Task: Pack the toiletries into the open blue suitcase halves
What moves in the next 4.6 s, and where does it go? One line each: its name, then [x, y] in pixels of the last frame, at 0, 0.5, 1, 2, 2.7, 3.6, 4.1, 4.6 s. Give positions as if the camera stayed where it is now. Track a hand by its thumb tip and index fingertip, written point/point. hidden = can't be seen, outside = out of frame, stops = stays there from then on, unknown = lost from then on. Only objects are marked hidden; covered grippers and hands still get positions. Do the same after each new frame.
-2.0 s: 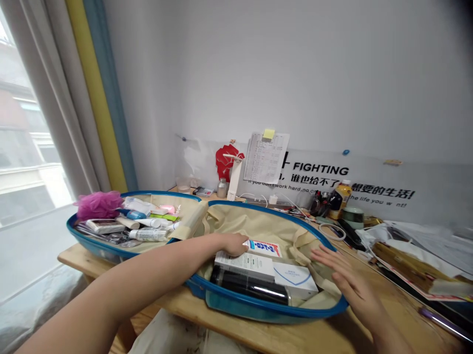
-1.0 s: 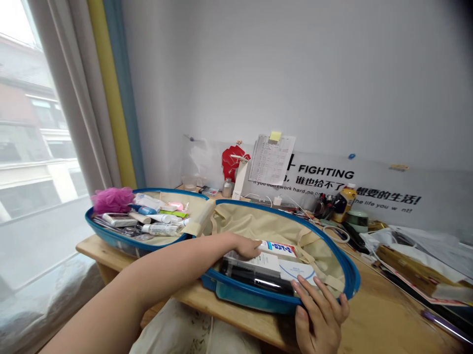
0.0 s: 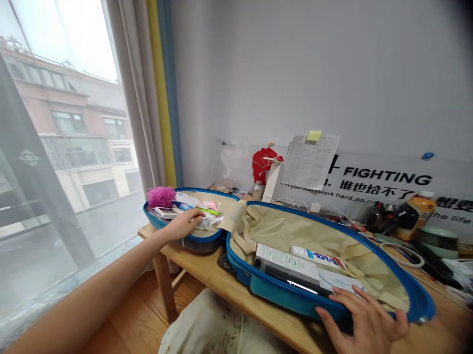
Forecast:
clear slim bottle: hidden hidden [206, 206] [262, 231] stops
small white tube: hidden hidden hidden hidden hidden [208, 188] [258, 220] [256, 222]
open blue suitcase: [235, 234] [222, 224] [225, 223] stops
left hand: [202, 215]/[204, 217] [194, 226]/[197, 216] [209, 207]/[209, 197] [257, 235]/[256, 230] [234, 198]/[231, 191] [207, 198]/[203, 195] [253, 223]/[251, 217] unknown
right hand: [321, 304]/[329, 295] [303, 282]/[302, 263] [326, 275]/[319, 255] [343, 271]/[330, 252] stops

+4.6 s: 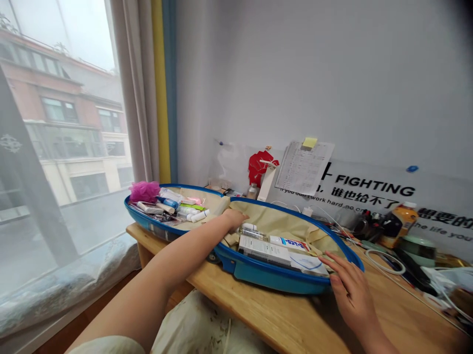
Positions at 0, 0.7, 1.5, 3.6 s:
small white bottle: [197, 216] [214, 203] [257, 223] [248, 226]

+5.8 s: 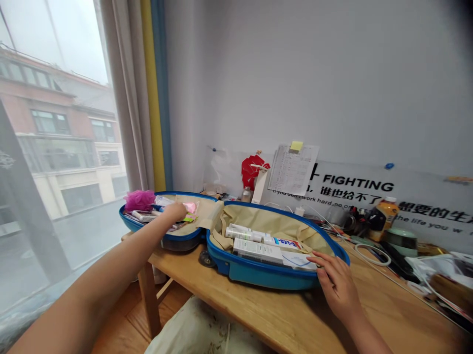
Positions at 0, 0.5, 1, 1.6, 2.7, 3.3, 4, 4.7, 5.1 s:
small white cosmetic container: [183, 211] [238, 225] [237, 229] [238, 228] hidden hidden hidden hidden hidden
small cosmetic tube: hidden hidden hidden [179, 216] [238, 221] [238, 224] [237, 224] [237, 224] hidden
beige tube: hidden [161, 214] [161, 214] [161, 214] [161, 214] [161, 214] [160, 212] [208, 189] [250, 212]
left hand: [191, 214]/[190, 209] [240, 228]/[240, 223] [238, 228]/[238, 222] [186, 219]/[184, 214] [241, 223]/[241, 218] [241, 223]/[239, 218] [171, 215]/[169, 210] [209, 193]/[210, 185] [246, 220]/[256, 216]

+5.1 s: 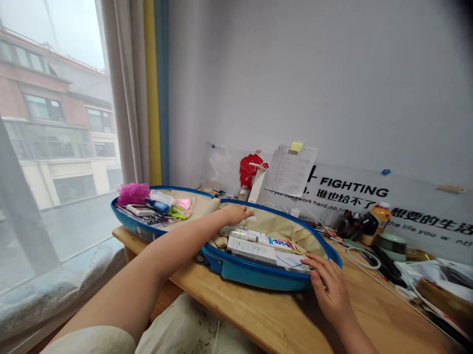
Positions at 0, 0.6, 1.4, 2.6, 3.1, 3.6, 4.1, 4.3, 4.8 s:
beige tube: [246, 211] [248, 225] [255, 229] [256, 229] [256, 229] hidden hidden hidden hidden
blue bottle: [160, 206] [160, 206] [160, 206] [162, 196] [247, 210] [257, 232] stops
left hand: [242, 218]/[252, 215] [244, 229]/[245, 221] [247, 222]/[246, 217] [174, 203]/[172, 196] [246, 217]/[251, 205] [259, 235]/[261, 226] [260, 235]/[259, 227] [254, 215]/[253, 208] [187, 211]/[185, 206]

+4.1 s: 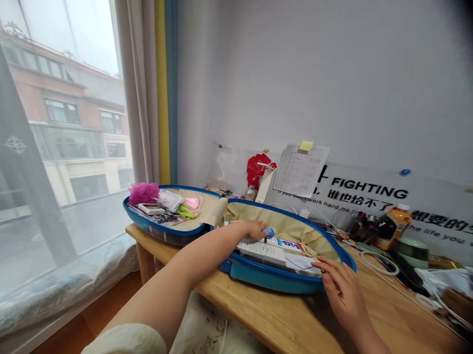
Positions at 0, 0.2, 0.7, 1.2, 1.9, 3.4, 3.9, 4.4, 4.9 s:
green and pink sachet: hidden hidden [185, 209] [186, 209] [264, 244] [257, 246] stops
green and pink sachet: hidden hidden hidden hidden [187, 213] [188, 213] [203, 193] [262, 236] [260, 240]
left hand: [268, 235]/[267, 228] [262, 216]/[261, 208] [195, 210]/[194, 205] [194, 211]/[192, 207] [253, 246]/[262, 234] [193, 215]/[191, 211] [210, 203]/[208, 196] [260, 242]/[259, 233] [256, 240]/[261, 238]

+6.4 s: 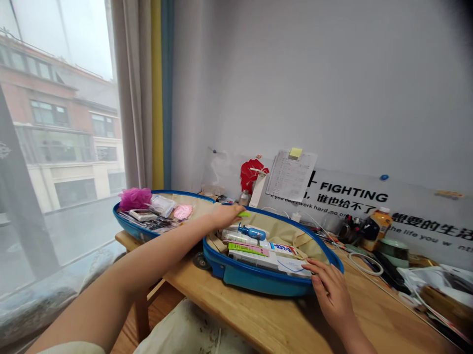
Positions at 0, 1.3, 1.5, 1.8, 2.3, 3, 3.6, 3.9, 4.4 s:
green sachet: [241, 212] [239, 238] stops
pink round puff: [183, 211] [183, 211] [200, 198] [219, 183] [286, 258] [294, 262] stops

